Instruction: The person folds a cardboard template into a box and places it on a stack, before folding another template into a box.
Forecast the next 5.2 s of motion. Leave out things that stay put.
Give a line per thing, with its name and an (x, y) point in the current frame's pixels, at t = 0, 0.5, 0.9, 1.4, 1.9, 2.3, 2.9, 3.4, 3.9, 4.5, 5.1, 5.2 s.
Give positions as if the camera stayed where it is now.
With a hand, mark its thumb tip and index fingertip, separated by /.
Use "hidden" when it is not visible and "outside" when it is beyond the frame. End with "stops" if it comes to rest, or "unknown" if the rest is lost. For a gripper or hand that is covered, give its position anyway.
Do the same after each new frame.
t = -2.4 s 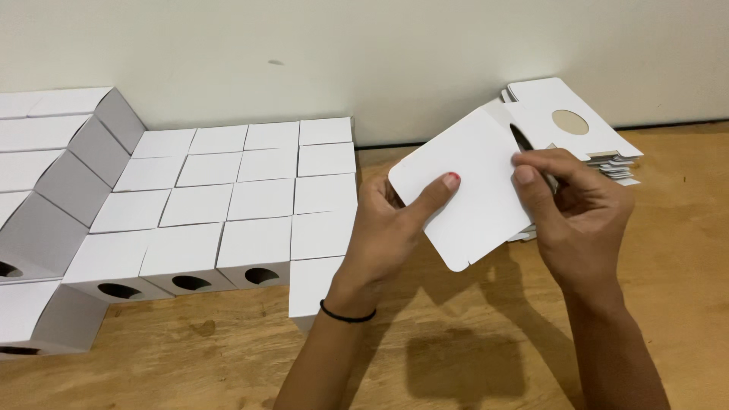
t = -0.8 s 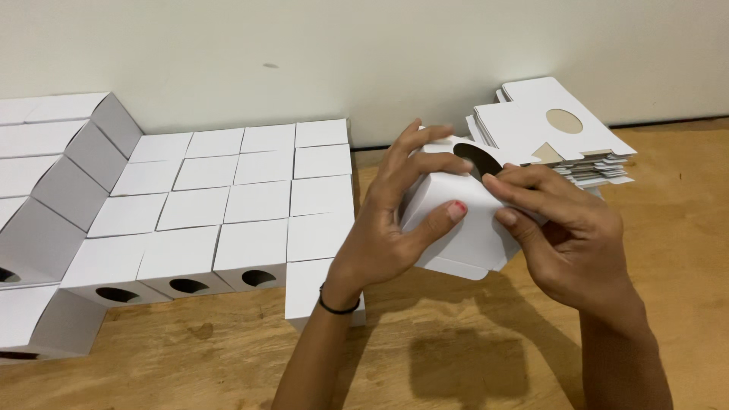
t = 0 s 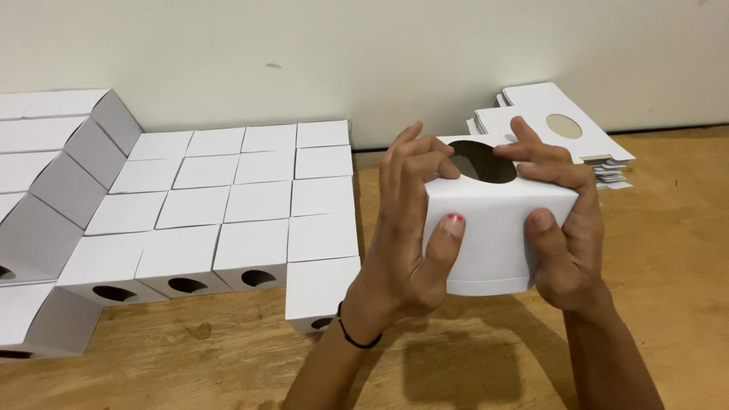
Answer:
white cardboard box with oval window: (496, 213) (491, 220) (497, 224) (502, 213) (492, 210) (494, 206) (478, 204) (458, 228) (476, 201) (488, 198) stops
left hand: (455, 220)/(456, 183) (491, 225)/(453, 184) (445, 210)/(482, 176) (450, 201)/(470, 174) (484, 217)/(484, 213) (494, 226)/(491, 226) (457, 218)/(468, 217) (413, 154)/(432, 175) (463, 235)/(432, 123) (468, 221)/(470, 184) (473, 211)/(474, 197) (478, 208)/(481, 204)
right hand: (541, 217)/(525, 182) (503, 244)/(521, 155) (537, 217)/(536, 126) (536, 211)/(553, 176) (514, 220)/(526, 219) (493, 228)/(506, 228) (523, 216)/(526, 217) (471, 311)/(482, 160) (493, 265)/(494, 203) (538, 238)/(513, 198) (497, 222)/(515, 204) (489, 216)/(508, 207)

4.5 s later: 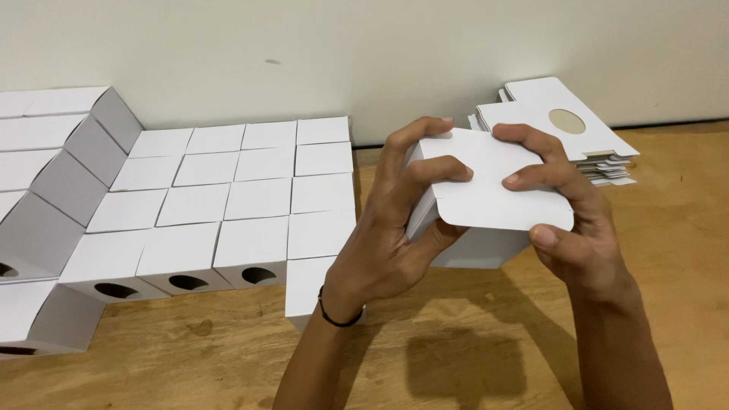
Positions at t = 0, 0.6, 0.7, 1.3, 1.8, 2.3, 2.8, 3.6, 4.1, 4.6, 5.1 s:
white cardboard box with oval window: (487, 196) (505, 194) (501, 191) (499, 208) (491, 209) (461, 203) (238, 329) (124, 342) (19, 377) (45, 354) (48, 348)
left hand: (468, 219)/(470, 182) (472, 209)/(474, 195) (477, 206)/(481, 202) (499, 250)/(464, 147) (484, 223)/(467, 197) (426, 216)/(396, 149) (254, 252)/(286, 191) (155, 299)/(165, 280) (65, 354)/(72, 335) (119, 350)/(75, 339) (132, 348)/(77, 339)
right hand: (539, 236)/(514, 195) (497, 220)/(515, 202) (489, 215)/(509, 205) (534, 191)/(525, 174) (532, 239)/(490, 203) (523, 233)/(521, 167) (355, 308)/(343, 222) (217, 309)/(215, 255) (130, 347)/(153, 282) (152, 345)/(155, 292) (153, 342)/(158, 301)

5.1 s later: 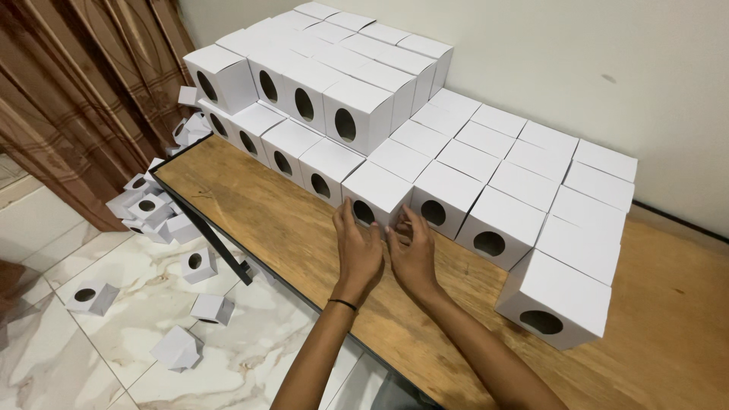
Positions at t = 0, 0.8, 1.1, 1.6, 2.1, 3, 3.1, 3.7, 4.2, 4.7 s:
white cardboard box with oval window: (377, 197) (377, 196) (376, 197) (439, 191) stops
left hand: (376, 231)/(350, 204) (384, 234)/(348, 203) (394, 239)/(349, 203) (425, 232)/(434, 234) outside (715, 227)/(716, 210) (712, 232)/(723, 215) outside outside outside/(719, 219)
right hand: (387, 237)/(403, 212) (387, 236)/(403, 212) (388, 240)/(402, 213) (425, 247)/(412, 228) outside outside outside outside outside outside

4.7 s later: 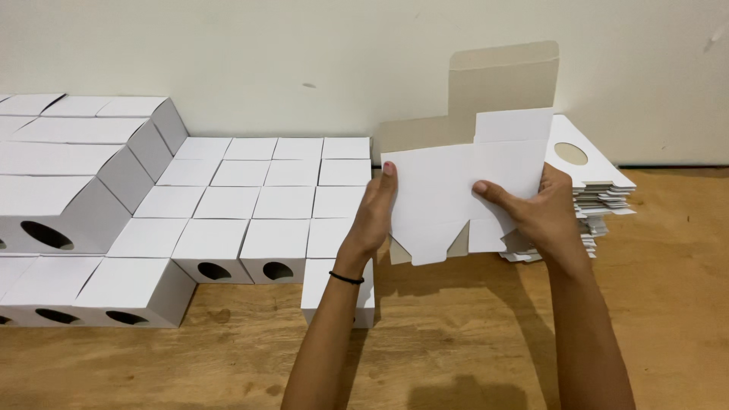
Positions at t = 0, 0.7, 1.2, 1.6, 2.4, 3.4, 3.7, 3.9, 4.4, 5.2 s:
white cardboard box template with oval window: (469, 173) (436, 202) (436, 199) (467, 159) (489, 153) (461, 158) (444, 167) (457, 169) (441, 188) (484, 208)
left hand: (391, 170)/(404, 182) (444, 177)/(422, 150) (433, 165)/(429, 177) (475, 226)/(445, 146) (463, 198)/(424, 153) (419, 179)/(414, 179) (427, 187)/(410, 168) (434, 197)/(397, 151) (427, 169)/(419, 175) (435, 192)/(475, 157)
right hand: (467, 184)/(497, 188) (479, 253)/(466, 165) (457, 250)/(451, 184) (491, 205)/(516, 146) (525, 161)/(543, 154) (480, 189)/(517, 184) (479, 185)/(489, 143) (506, 184)/(513, 130) (473, 188)/(467, 170) (514, 176)/(519, 190)

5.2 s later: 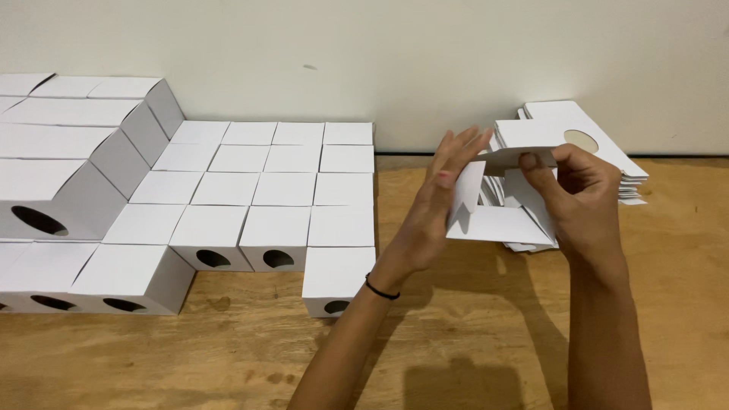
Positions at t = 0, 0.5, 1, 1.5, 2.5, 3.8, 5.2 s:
white cardboard box template with oval window: (501, 196) (486, 197) (493, 199) (467, 178) (476, 179) (486, 183) (475, 191)
left hand: (446, 179)/(488, 142) (450, 187)/(461, 181) (466, 182)/(456, 155) (446, 168)/(431, 131) (460, 175)/(448, 131) (491, 206)/(467, 149) (497, 224)/(488, 150)
right hand: (526, 163)/(532, 178) (490, 189)/(495, 187) (511, 186)/(495, 155) (513, 186)/(490, 160) (514, 202)/(498, 172) (518, 178)/(532, 120) (495, 195)/(485, 168)

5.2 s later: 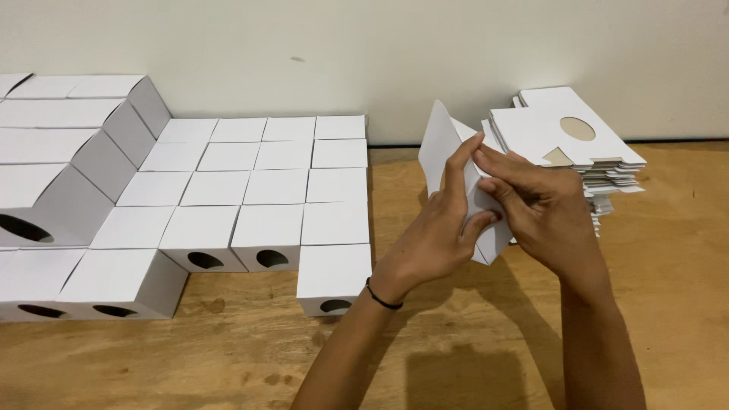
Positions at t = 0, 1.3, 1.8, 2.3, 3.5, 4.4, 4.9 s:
white cardboard box template with oval window: (469, 184) (436, 137) (460, 130) (461, 132) (496, 184) (501, 246) (493, 268)
left hand: (492, 218)/(481, 142) (450, 167)/(387, 130) (461, 178)/(399, 149) (430, 171)/(395, 139) (457, 215)/(463, 194) (451, 194)/(440, 226) (406, 174)/(416, 235)
right hand: (489, 188)/(479, 160) (491, 179)/(503, 118) (495, 172)/(546, 117) (532, 189)/(516, 96) (532, 223)/(550, 158) (605, 175)/(575, 234) (565, 164)/(563, 231)

